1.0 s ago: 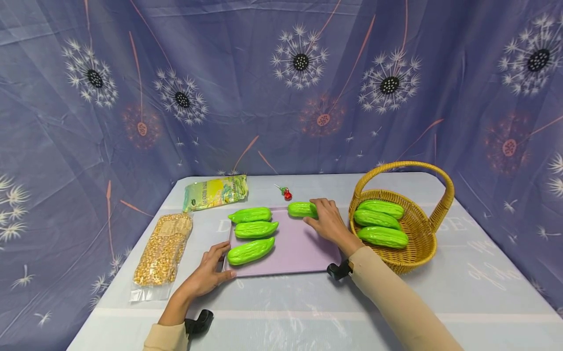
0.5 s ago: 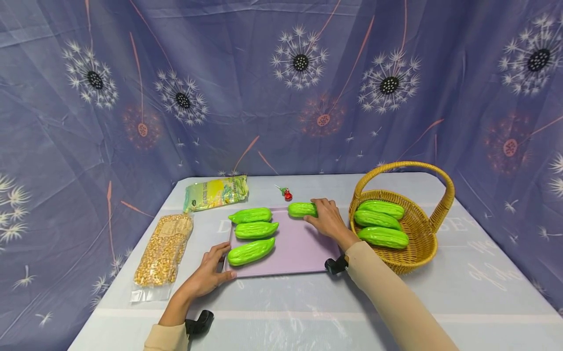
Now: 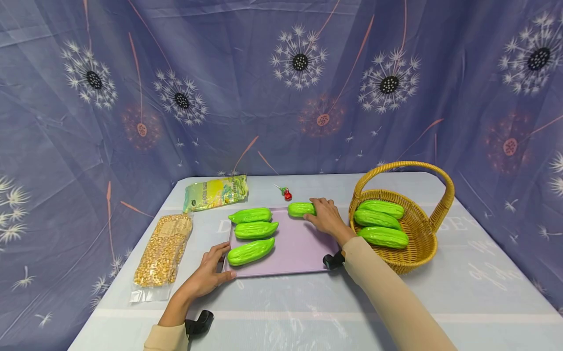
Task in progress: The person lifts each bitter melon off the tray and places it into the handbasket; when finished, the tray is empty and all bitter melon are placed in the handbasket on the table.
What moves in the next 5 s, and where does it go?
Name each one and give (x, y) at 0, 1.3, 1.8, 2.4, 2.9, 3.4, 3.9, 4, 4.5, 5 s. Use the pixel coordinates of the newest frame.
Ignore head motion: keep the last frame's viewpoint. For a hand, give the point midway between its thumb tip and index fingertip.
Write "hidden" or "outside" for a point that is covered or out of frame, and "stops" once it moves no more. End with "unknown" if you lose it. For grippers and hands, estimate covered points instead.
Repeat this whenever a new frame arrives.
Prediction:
green bitter melon: (304, 210) (303, 235) (301, 241) (301, 246) (310, 240) (336, 236) (369, 237) (374, 237) (389, 243) (393, 249)
right hand: (308, 208) (308, 234) (305, 236) (307, 243) (317, 239) (343, 236) (377, 236) (382, 237) (399, 243) (401, 248)

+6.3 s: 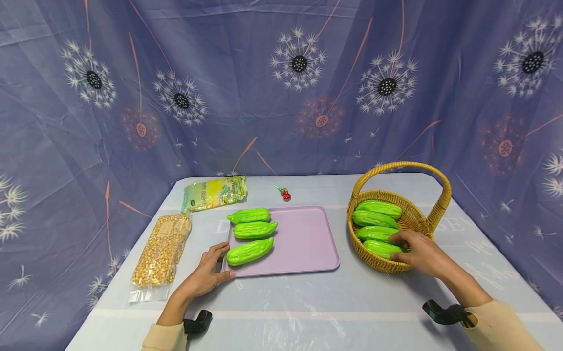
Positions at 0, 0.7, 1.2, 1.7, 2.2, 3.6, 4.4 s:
right hand: (392, 250) (389, 246) (374, 238) (344, 240) (311, 246) (253, 254) (251, 251)

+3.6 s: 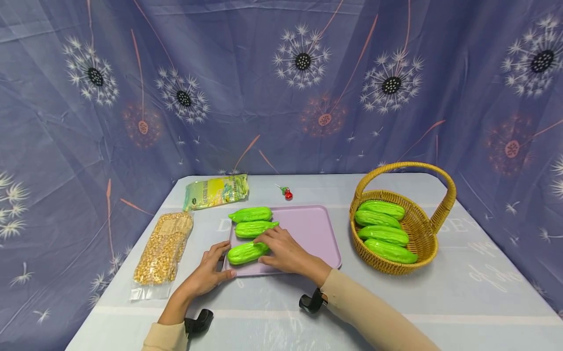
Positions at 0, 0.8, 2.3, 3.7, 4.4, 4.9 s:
green bitter melon: (249, 252) (248, 249) (297, 253) (307, 236) (331, 226) (368, 222)
right hand: (255, 253) (253, 251) (303, 254) (312, 241) (338, 232) (378, 230)

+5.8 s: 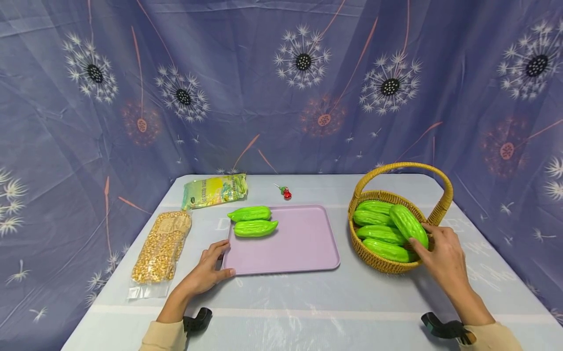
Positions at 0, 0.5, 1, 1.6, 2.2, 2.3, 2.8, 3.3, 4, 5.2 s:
right hand: (422, 235) (423, 234) (421, 233) (422, 236) (423, 238) (422, 238) (422, 236) (422, 239) (422, 240) (389, 233)

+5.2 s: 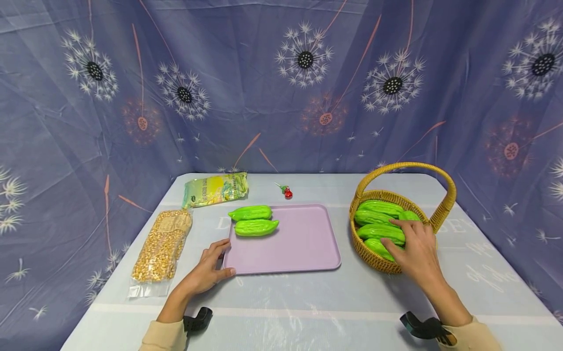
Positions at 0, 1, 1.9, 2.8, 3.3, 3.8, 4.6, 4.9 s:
green bitter melon: (257, 227) (257, 227) (257, 227) (254, 227) (253, 228) (255, 228) (264, 226) (272, 228)
right hand: (390, 233) (322, 229) (276, 230) (258, 228) (255, 228) (260, 227) (271, 226) (279, 227)

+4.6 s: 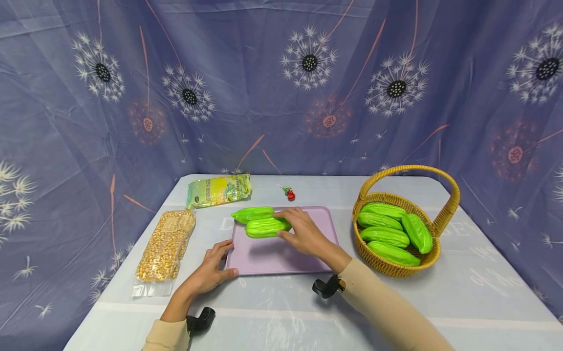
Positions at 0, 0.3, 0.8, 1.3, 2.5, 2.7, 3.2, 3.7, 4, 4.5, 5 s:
green bitter melon: (267, 227) (275, 229) (295, 228) (328, 228) (387, 217) (388, 216) (391, 208) (389, 205) (385, 205) stops
right hand: (275, 227) (283, 228) (304, 229) (337, 229) (398, 220) (403, 217) (403, 208) (397, 203) stops

